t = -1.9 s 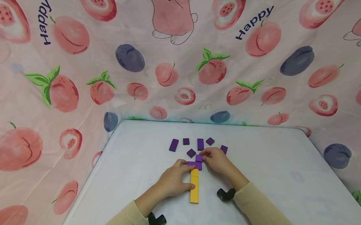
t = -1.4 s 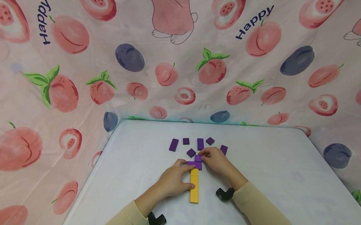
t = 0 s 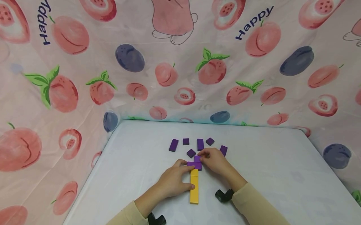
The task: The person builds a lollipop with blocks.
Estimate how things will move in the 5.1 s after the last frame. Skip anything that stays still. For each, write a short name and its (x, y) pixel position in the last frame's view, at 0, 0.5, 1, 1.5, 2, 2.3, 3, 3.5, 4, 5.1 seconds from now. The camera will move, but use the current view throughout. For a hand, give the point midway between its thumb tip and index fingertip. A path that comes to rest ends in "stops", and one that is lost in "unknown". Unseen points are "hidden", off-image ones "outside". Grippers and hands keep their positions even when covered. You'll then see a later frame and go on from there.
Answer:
right hand: (199, 157) (200, 157) (200, 156) (202, 155) (206, 155) (208, 155) (216, 154) (221, 154) (224, 152) (224, 152)

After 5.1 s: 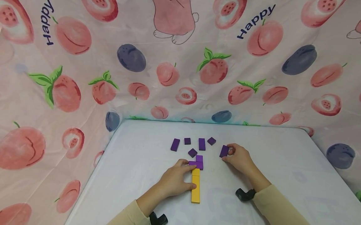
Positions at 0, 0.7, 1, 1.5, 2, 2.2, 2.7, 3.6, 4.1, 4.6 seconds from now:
dark purple rectangular block: (224, 151) (220, 153) (218, 154) (214, 155) (210, 157) (209, 157) (207, 157) stops
right hand: (225, 152) (221, 153) (219, 154) (215, 155) (211, 156) (210, 156) (208, 156) stops

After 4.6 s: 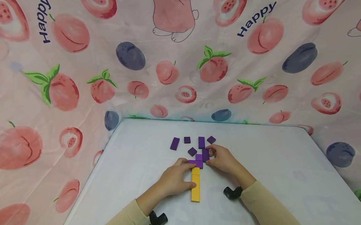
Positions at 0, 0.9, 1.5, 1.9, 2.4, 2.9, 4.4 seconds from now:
left hand: (197, 174) (197, 174) (198, 174) (198, 174) (197, 170) (193, 164) (192, 149)

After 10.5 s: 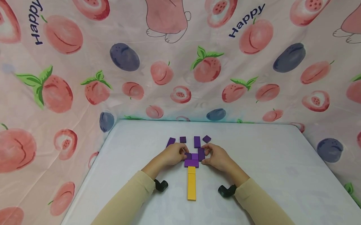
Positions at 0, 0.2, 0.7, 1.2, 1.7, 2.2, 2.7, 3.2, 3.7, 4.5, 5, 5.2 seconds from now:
left hand: (188, 155) (188, 155) (187, 153) (185, 151) (182, 149) (178, 147) (175, 145) stops

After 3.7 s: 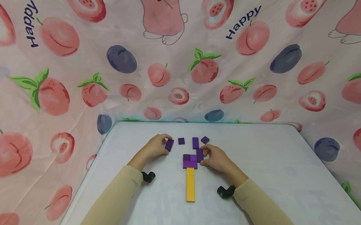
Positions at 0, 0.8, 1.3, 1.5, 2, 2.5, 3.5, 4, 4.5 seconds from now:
dark purple rectangular block: (169, 145) (170, 145) (170, 145) (170, 146) (172, 147) (174, 150) (177, 154) stops
left hand: (171, 146) (172, 146) (172, 146) (173, 146) (174, 148) (176, 151) (180, 155) stops

